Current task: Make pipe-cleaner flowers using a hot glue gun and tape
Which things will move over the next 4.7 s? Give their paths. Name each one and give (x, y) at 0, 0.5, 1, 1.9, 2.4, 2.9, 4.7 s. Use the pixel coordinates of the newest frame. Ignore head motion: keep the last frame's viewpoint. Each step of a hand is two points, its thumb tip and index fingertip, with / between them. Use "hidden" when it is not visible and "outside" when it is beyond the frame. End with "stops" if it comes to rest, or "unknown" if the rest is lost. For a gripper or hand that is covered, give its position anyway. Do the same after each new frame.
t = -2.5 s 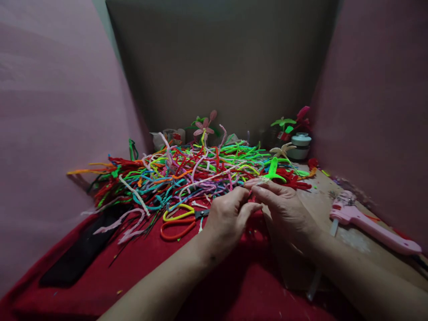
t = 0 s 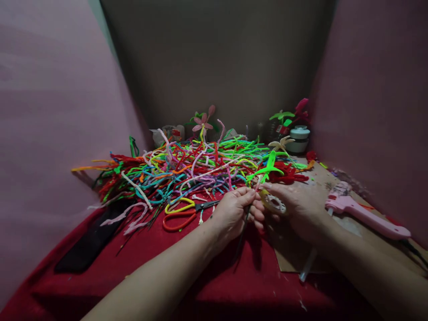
red and yellow handled scissors: (189, 211) (189, 211) (189, 211) (196, 224) (233, 241) (237, 234) hidden
yellow tape roll: (275, 201) (280, 204) (279, 207) stops
wire flower stem with stamens: (249, 209) (250, 211) (250, 220) (249, 221) (255, 203) (255, 203) (241, 219)
left hand: (255, 192)/(260, 198) (256, 195)/(260, 201) (233, 194)/(237, 195) (214, 230)/(214, 217) (247, 257)/(253, 273) (250, 250)/(257, 262) unknown

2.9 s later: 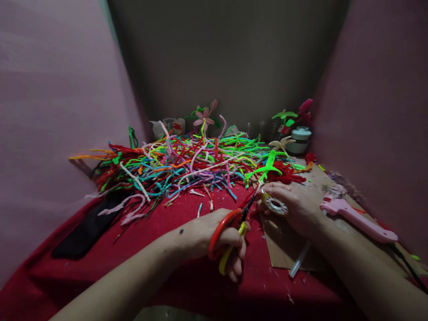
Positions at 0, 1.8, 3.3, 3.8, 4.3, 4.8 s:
red and yellow handled scissors: (233, 230) hidden (170, 211) stops
yellow tape roll: (274, 204) (276, 207) (270, 207) (281, 207) (284, 215) (287, 224)
wire flower stem with stamens: (251, 202) (237, 216) (250, 194) (246, 190) (242, 187) (239, 184)
right hand: (264, 191)/(261, 194) (269, 190)/(262, 196) (260, 205)/(253, 201) (269, 206)/(263, 200) (265, 208)/(265, 213) (244, 179)/(245, 176)

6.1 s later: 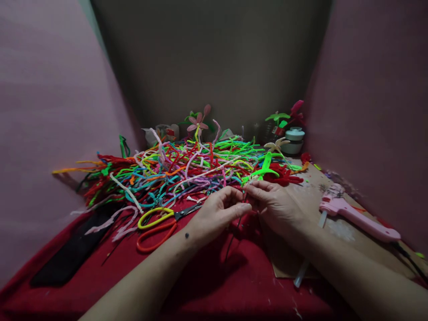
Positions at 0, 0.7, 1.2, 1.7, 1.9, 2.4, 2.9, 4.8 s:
pink hot glue gun: (346, 210) (346, 210) (346, 210) (346, 210) (346, 210) (346, 210) (346, 210) (255, 186)
wire flower stem with stamens: (241, 210) (230, 185) (224, 179) (234, 189) (245, 197) (239, 195) (228, 185) (202, 174)
red pipe-cleaner petal: hidden hidden (276, 181) (248, 199) (250, 202) (251, 204) (249, 185) (215, 167)
left hand: (250, 206)/(246, 205) (239, 189)/(234, 201) (229, 185)/(230, 191) (247, 200)/(246, 198) (252, 209)/(248, 221) (250, 207)/(242, 215) (240, 195)/(234, 202) (218, 177)/(215, 180)
right hand: (245, 187)/(247, 190) (251, 183)/(247, 180) (282, 185)/(279, 187) (259, 188)/(258, 191) (254, 197)/(252, 195) (250, 202)/(249, 196) (269, 180)/(261, 177) (257, 189)/(244, 195)

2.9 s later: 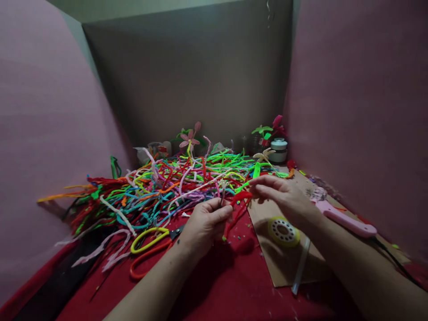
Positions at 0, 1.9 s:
pink hot glue gun: (335, 214) (260, 192)
wire flower stem with stamens: (222, 198) (197, 190)
red pipe-cleaner petal: (241, 196) (208, 182)
left hand: (234, 207)/(229, 214) (212, 192)/(209, 195)
right hand: (258, 190)/(251, 187) (248, 200)/(238, 207)

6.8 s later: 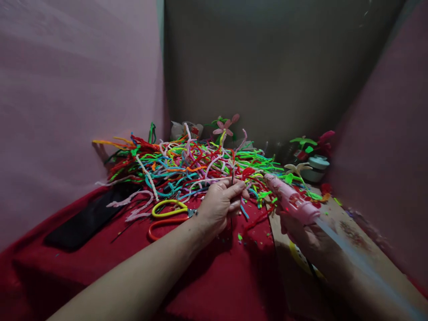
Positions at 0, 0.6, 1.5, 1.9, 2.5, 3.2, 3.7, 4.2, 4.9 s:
pink hot glue gun: (289, 199) (282, 189) (289, 188) (321, 203) (356, 234) (376, 244) stops
wire flower stem with stamens: (233, 181) (268, 208) (262, 205) (240, 179) (241, 185) (243, 195) (259, 187) (266, 199) (267, 199)
red pipe-cleaner petal: (247, 174) (306, 210) (304, 216) (267, 173) (273, 180) (285, 192) (296, 188) (293, 189) (290, 193)
left hand: (248, 183)/(244, 189) (287, 220)/(279, 226) (288, 221)/(273, 227) (261, 191)/(254, 196) (264, 197)/(255, 200) (271, 203)/(263, 210) (261, 187)/(261, 196) (265, 198)/(264, 209) (268, 204)/(266, 208)

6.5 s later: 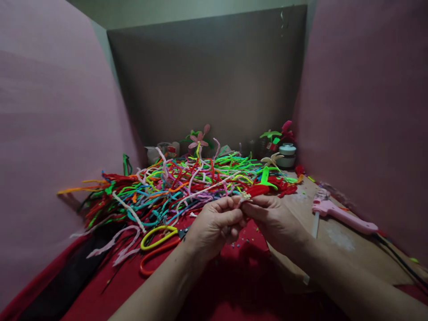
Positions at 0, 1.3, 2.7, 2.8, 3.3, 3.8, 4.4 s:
wire flower stem with stamens: (242, 201) (225, 196) (227, 195) (226, 195) (233, 212) (236, 207) (232, 201)
red pipe-cleaner petal: (258, 190) hidden (311, 159) (312, 153) (240, 180) (253, 187) (249, 182)
red pipe-cleaner petal: hidden (287, 191) (298, 165) (298, 163) (259, 192) (257, 197) (258, 200)
left hand: (244, 210)/(239, 210) (233, 196)/(229, 201) (233, 197)/(229, 201) (232, 197)/(229, 201) (237, 203)/(238, 203) (243, 206)/(243, 211) (242, 201)/(237, 206)
right hand: (242, 206)/(240, 209) (302, 191)/(294, 191) (309, 159)/(306, 153) (312, 156)/(310, 149) (267, 186)/(269, 181) (269, 196)/(268, 188) (334, 212)/(326, 197)

